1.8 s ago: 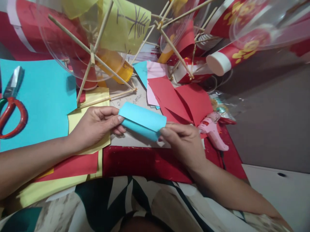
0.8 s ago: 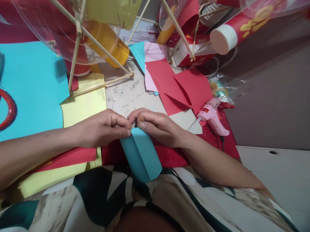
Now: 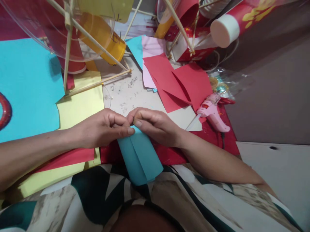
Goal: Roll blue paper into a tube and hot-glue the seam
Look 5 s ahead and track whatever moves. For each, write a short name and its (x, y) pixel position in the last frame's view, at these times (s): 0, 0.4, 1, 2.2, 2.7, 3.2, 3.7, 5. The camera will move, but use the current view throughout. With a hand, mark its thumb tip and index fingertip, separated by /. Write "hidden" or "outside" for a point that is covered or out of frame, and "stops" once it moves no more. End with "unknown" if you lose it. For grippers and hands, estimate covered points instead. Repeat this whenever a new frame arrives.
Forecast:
blue paper tube: (140, 155) (131, 89) (137, 98) (134, 111) (134, 109) (138, 104) (134, 108) (134, 85)
left hand: (136, 129)/(118, 139) (114, 89)/(113, 106) (120, 102)/(120, 109) (132, 118)/(128, 125) (132, 122)/(123, 131) (128, 113)/(123, 119) (130, 116)/(128, 121) (126, 117)/(117, 63)
right hand: (135, 120)/(134, 126) (193, 80)/(174, 91) (147, 107)/(152, 115) (139, 120)/(140, 119) (140, 121)/(143, 127) (142, 114)/(144, 117) (140, 118)/(143, 123) (155, 103)/(154, 106)

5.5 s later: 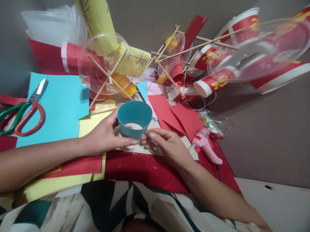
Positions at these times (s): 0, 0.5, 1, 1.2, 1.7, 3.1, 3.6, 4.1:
blue paper tube: (135, 120) (136, 126) (135, 124) (136, 125) (137, 139) (154, 126) (149, 129) (148, 129)
left hand: (138, 142)/(136, 117) (133, 141)/(138, 115) (136, 145)/(138, 109) (137, 144)/(139, 110) (141, 143)/(147, 127) (141, 131)/(138, 136) (139, 137)/(135, 140) (135, 134)/(130, 139)
right hand: (150, 133)/(145, 134) (148, 153)/(151, 131) (149, 149)/(168, 117) (145, 150)/(150, 123) (162, 138)/(163, 117) (161, 131)/(155, 135) (154, 137)/(149, 143) (148, 137)/(147, 143)

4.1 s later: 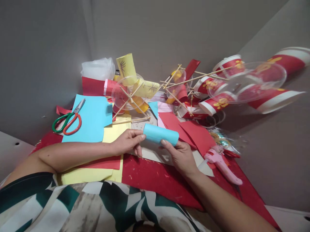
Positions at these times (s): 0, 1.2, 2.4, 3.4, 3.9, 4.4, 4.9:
left hand: (151, 136)/(146, 143) (154, 140)/(147, 147) (153, 140)/(149, 145) (152, 133)/(148, 140) (151, 134)/(147, 140) (152, 138)/(150, 139) (152, 135)/(150, 129)
right hand: (160, 142)/(160, 149) (161, 143)/(163, 149) (160, 143)/(162, 152) (164, 139)/(166, 146) (164, 139)/(166, 148) (163, 140)/(163, 146) (170, 136)/(171, 150)

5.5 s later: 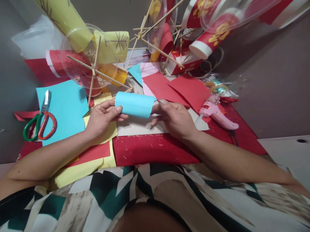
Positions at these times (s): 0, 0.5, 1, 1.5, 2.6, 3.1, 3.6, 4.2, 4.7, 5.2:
blue paper tube: (135, 105) (135, 106) (133, 102) (131, 109) (125, 111) (128, 118) (133, 119) (149, 111) (147, 111) (145, 112)
left hand: (126, 108)/(124, 106) (125, 107)/(127, 111) (125, 120)/(130, 119) (130, 131)/(138, 109) (131, 119)/(126, 91) (133, 120)/(135, 104) (138, 140)/(135, 101) (135, 135)/(134, 98) (134, 131)/(133, 100) (135, 134)/(135, 104)
right hand: (157, 102)/(150, 116) (144, 117)/(149, 122) (157, 102)/(155, 95) (140, 133)/(145, 92) (145, 124)/(148, 92) (151, 118)/(152, 89) (145, 128)/(141, 125) (156, 121)/(146, 115) (156, 117)/(158, 95) (143, 121)/(137, 104)

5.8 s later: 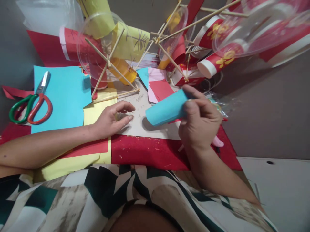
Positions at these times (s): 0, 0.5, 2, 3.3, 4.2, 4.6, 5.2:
blue paper tube: (167, 108) hidden (142, 113) (145, 118) (141, 116) stops
left hand: (134, 120)/(136, 111) (144, 137)/(149, 130) (141, 123)/(137, 127) (142, 124)/(136, 131) (140, 123)/(138, 124) stops

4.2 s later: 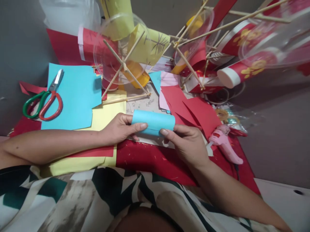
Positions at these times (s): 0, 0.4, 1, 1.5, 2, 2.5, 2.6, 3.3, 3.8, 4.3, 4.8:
blue paper tube: (153, 123) (149, 122) (151, 124) (153, 122) (155, 119) (156, 121) (157, 122) (153, 122) (153, 127) (152, 126) (71, 79)
left hand: (152, 131)/(148, 131) (152, 133)/(149, 130) (151, 132)/(148, 130) (152, 129)/(147, 129) (153, 126)/(148, 125) (153, 122)/(142, 129) (152, 121)/(142, 129) (152, 131)/(143, 134) (140, 139)/(136, 140) (143, 139)/(137, 138) (82, 90)/(58, 97)
right hand: (159, 131)/(164, 141) (158, 132)/(163, 142) (163, 129)/(166, 139) (168, 125)/(167, 136) (167, 125)/(167, 131) (163, 128)/(166, 137) (163, 129)/(167, 139) (161, 131)/(163, 137) (181, 123)/(174, 139) (186, 122)/(175, 126) (177, 125)/(168, 131)

